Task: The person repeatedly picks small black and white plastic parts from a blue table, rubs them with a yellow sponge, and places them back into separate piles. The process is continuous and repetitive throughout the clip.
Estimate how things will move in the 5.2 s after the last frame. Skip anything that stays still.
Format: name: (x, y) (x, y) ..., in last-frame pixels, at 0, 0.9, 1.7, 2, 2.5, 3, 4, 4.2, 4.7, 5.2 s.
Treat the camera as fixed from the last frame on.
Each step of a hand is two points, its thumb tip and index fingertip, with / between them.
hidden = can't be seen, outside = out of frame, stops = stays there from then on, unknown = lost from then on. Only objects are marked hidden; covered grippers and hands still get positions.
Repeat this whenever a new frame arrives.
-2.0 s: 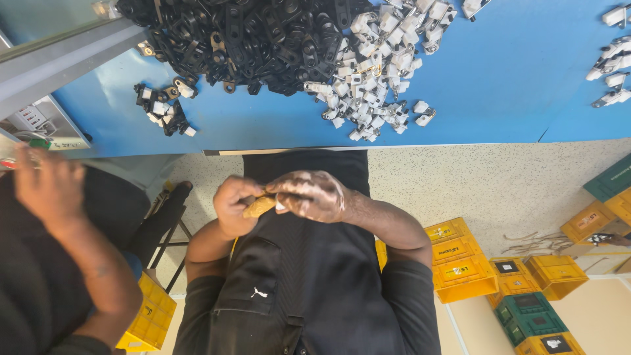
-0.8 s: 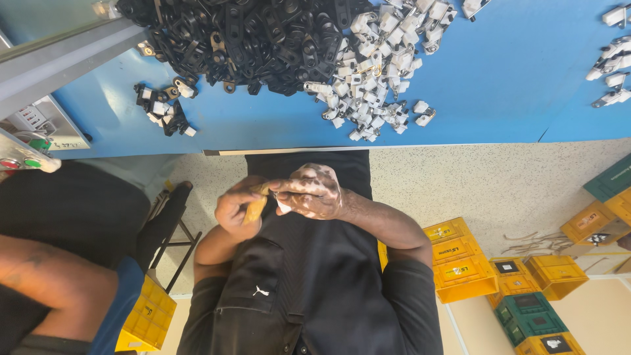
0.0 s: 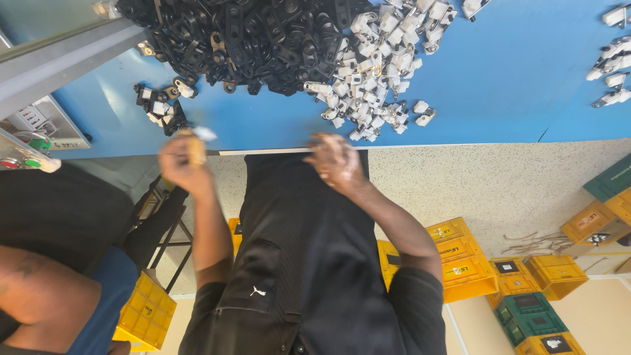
black and white plastic assembly: (199, 133) (145, 129) hidden hidden hidden hidden hidden hidden hidden hidden
black oblong plastic part: hidden (251, 100) (249, 111) (245, 120) (240, 134) (201, 129) (160, 102) (139, 121) (212, 132) (232, 148)
small white plastic part: hidden (332, 129) (312, 137) (276, 45) (276, 97) (275, 138) hidden hidden hidden (296, 145)
heap of black plastic parts: (246, 41) (246, 41) (246, 41) (248, 37) (247, 54) stops
left hand: (200, 137)/(188, 138) (251, 105)/(244, 99) (250, 119)/(239, 105) (213, 32)/(210, 19) (246, 132)/(238, 120) (194, 130)/(186, 124) (174, 94)/(158, 87) (152, 109)/(136, 105) (222, 123)/(210, 115) (229, 151)/(230, 133)
right hand: (308, 166)/(314, 143) (327, 132)/(332, 116) (309, 143)/(309, 134) (277, 42)/(295, 13) (259, 139)/(247, 129) (274, 142)/(268, 134) (250, 141)/(236, 126) (217, 141)/(183, 114) (233, 129)/(212, 107) (292, 151)/(292, 137)

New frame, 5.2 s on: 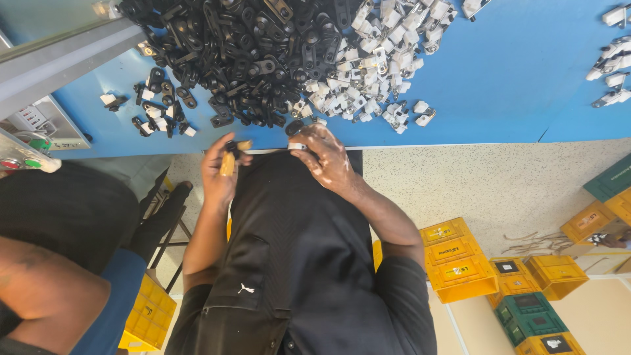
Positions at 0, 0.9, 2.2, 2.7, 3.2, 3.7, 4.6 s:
black oblong plastic part: (233, 149) (274, 191) (278, 190) (274, 189) (263, 182) (257, 193) (126, 132)
small white plastic part: (297, 146) hidden (291, 205) (283, 201) (275, 197) (264, 202) (120, 135)
left hand: (230, 152)/(231, 134) (275, 191)/(274, 175) (278, 201)/(268, 181) (265, 200)/(257, 193) (248, 205)/(235, 189) (255, 207)/(242, 186) (228, 126)/(214, 117)
right hand: (292, 152)/(292, 138) (289, 196)/(283, 188) (289, 201)/(284, 192) (277, 199)/(281, 192) (267, 194)/(272, 186) (263, 190)/(272, 188) (313, 145)/(304, 136)

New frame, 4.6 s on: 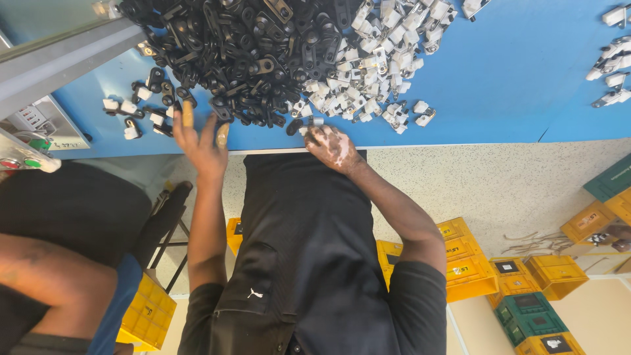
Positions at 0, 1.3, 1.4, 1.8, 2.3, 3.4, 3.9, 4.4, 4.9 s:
black oblong plastic part: (219, 121) (268, 189) (267, 191) (267, 189) (279, 189) (275, 183) (273, 198) (277, 198) (158, 129)
small white plastic part: (305, 131) (276, 179) (273, 185) (274, 193) (288, 196) (293, 185) (280, 208) (281, 208) (168, 131)
left hand: (227, 125)/(213, 116) (270, 182)/(271, 174) (267, 183)/(266, 174) (270, 198)/(263, 193) (280, 198)/(277, 182) (262, 194)/(255, 184) (273, 210)/(265, 185) (263, 204)/(271, 183) (161, 137)/(149, 135)
right hand: (313, 144)/(304, 135) (284, 192)/(281, 189) (280, 187)/(280, 186) (278, 192)/(283, 185) (284, 206)/(288, 190) (279, 191)/(284, 176) (282, 205)/(289, 201) (276, 222)/(282, 200) (323, 141)/(312, 130)

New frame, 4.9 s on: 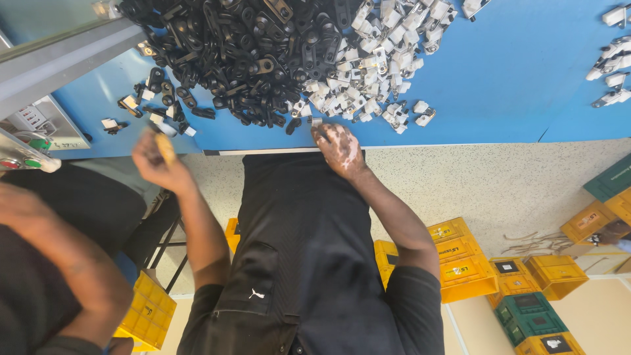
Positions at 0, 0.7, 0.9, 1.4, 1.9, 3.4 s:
black oblong plastic part: (158, 127) (80, 102) stops
small white plastic part: (168, 129) (90, 110) stops
black oblong plastic part: (203, 112) (261, 151) (267, 165) (281, 189) (286, 191) (282, 198)
small white plastic part: (315, 123) (310, 176) (312, 179) hidden hidden (292, 207)
left hand: (161, 135)/(149, 133) (256, 156)/(262, 141) (260, 165)/(266, 151) (279, 189)/(283, 178) (290, 200)/(287, 183) (284, 212)/(276, 189)
right hand: (323, 140)/(313, 129) (315, 176)/(304, 169) (317, 184)/(305, 169) (294, 195)/(294, 190) (297, 189)/(296, 190) (297, 205)/(290, 193)

